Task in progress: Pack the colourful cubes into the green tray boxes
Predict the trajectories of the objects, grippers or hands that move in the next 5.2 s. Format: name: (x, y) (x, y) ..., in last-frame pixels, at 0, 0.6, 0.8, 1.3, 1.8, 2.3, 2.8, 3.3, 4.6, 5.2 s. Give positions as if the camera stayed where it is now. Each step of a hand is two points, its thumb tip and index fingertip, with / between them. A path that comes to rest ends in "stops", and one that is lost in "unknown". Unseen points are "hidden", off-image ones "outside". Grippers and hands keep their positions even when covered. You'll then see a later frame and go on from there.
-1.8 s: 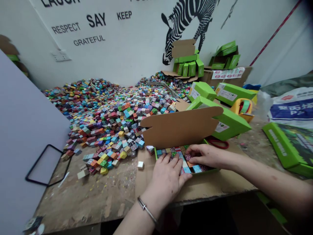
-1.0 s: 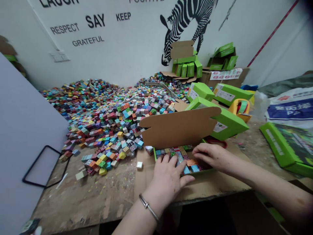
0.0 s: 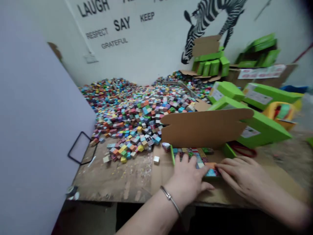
black and light-blue cube cluster: hidden hidden (150, 139) (148, 141) (184, 149) (215, 152) (213, 155) (213, 155) (210, 155) (214, 157)
left hand: (215, 189)/(210, 166) (152, 182)/(155, 175) (138, 176)/(138, 168) (139, 178)/(141, 173) (140, 177)/(142, 172) (195, 171)/(194, 158) (222, 181)/(208, 158) (218, 181)/(208, 159) (214, 184)/(209, 161) (214, 184)/(209, 161)
right hand: (220, 170)/(217, 173) (159, 154)/(150, 148) (153, 144)/(147, 137) (155, 145)/(144, 137) (183, 155)/(179, 135) (212, 157)/(206, 146) (213, 159)/(205, 149) (213, 158)/(203, 150) (207, 150)/(204, 154) (221, 156)/(219, 157)

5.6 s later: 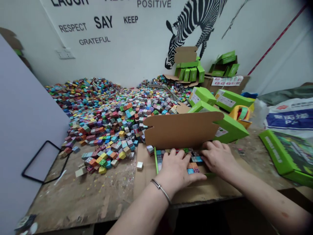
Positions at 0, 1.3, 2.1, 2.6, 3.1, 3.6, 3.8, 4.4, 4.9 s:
black and light-blue cube cluster: (196, 157) hidden hidden (181, 167) (181, 167) hidden hidden hidden hidden
lilac and black-and-white cube cluster: hidden hidden (118, 159) (121, 176) (120, 180) (165, 154) (200, 160) (201, 165) (197, 170)
left hand: (210, 178)/(191, 155) (187, 183)/(185, 167) (123, 199)/(125, 187) (124, 180)/(124, 170) (120, 178)/(125, 174) (124, 171)/(129, 165) (126, 169)/(129, 161) (124, 175)/(126, 167) (124, 191)/(125, 173)
right hand: (202, 155)/(202, 157) (156, 162)/(149, 159) (124, 160)/(121, 150) (127, 176)/(124, 162) (129, 185)/(120, 172) (170, 161)/(164, 148) (201, 162)/(197, 156) (201, 165)/(196, 161) (174, 173)/(170, 169)

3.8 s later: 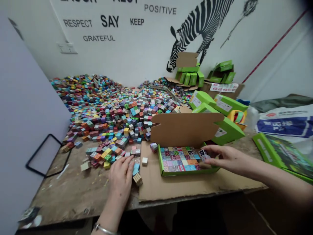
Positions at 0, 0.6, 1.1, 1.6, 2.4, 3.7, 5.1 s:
lilac and black-and-white cube cluster: (204, 155) (203, 162) (200, 165) (197, 169) hidden hidden hidden
tan, blue and purple cube cluster: (137, 176) (137, 176) (137, 176) (142, 174) (189, 172) hidden hidden
left hand: (133, 163)/(134, 157) (131, 169)/(132, 162) (130, 185)/(131, 167) (124, 177)/(127, 165) (195, 176)/(187, 163) (223, 187)/(202, 161) unknown
right hand: (204, 158)/(199, 153) (202, 162)/(197, 159) (179, 167)/(175, 164) (140, 186)/(133, 166) (200, 180)/(187, 165) (202, 148)/(197, 147) (139, 153)/(135, 156)

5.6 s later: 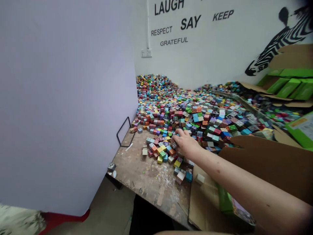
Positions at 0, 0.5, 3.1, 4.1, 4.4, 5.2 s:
brown and grey patterned cube cluster: (175, 142) outside hidden hidden hidden hidden
short row of pale pink cubes: hidden hidden (280, 199) outside outside outside
right hand: (179, 147)/(174, 143) outside/(310, 194) (279, 208)/(268, 199) outside outside outside

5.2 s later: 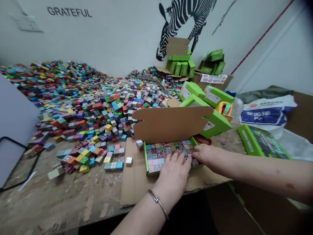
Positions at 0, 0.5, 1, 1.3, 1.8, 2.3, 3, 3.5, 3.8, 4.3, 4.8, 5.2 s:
left hand: (188, 171)/(191, 156) (193, 174)/(193, 156) (193, 171)/(194, 159) (199, 166)/(196, 153) (203, 158)/(204, 159) (202, 159)/(200, 159) (208, 178)/(202, 172) (103, 182)/(98, 168) (58, 194)/(48, 187) (64, 195)/(62, 184) (65, 195)/(68, 185) (65, 196)/(71, 187)
right hand: (201, 159)/(195, 162) (199, 159)/(192, 156) (197, 158)/(195, 160) (206, 152)/(199, 143) (205, 153)/(195, 151) (206, 153)/(196, 151) unknown

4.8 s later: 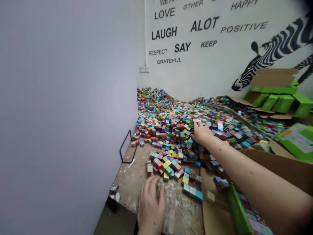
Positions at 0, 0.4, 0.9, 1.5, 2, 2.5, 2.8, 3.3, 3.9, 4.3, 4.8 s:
green and red cube cluster: hidden hidden hidden hidden hidden hidden hidden (189, 161) (187, 165) (188, 167) (215, 187)
left hand: (160, 187)/(159, 178) (160, 187)/(162, 183) (160, 188)/(162, 183) (162, 188)/(162, 181) (158, 173)/(151, 161) (148, 171)/(142, 160) (150, 172)/(144, 162) (151, 173)/(146, 162) (152, 173)/(147, 163) (151, 172)/(147, 163) (166, 182)/(156, 166)
right hand: (191, 133)/(193, 123) (190, 134)/(193, 128) (184, 145)/(188, 132) (197, 175)/(191, 158) (168, 195)/(171, 163) (190, 164)/(190, 162) (189, 163)/(189, 162) (192, 168)/(189, 161) (185, 169)/(188, 160) (191, 174)/(188, 165) (221, 193)/(209, 176)

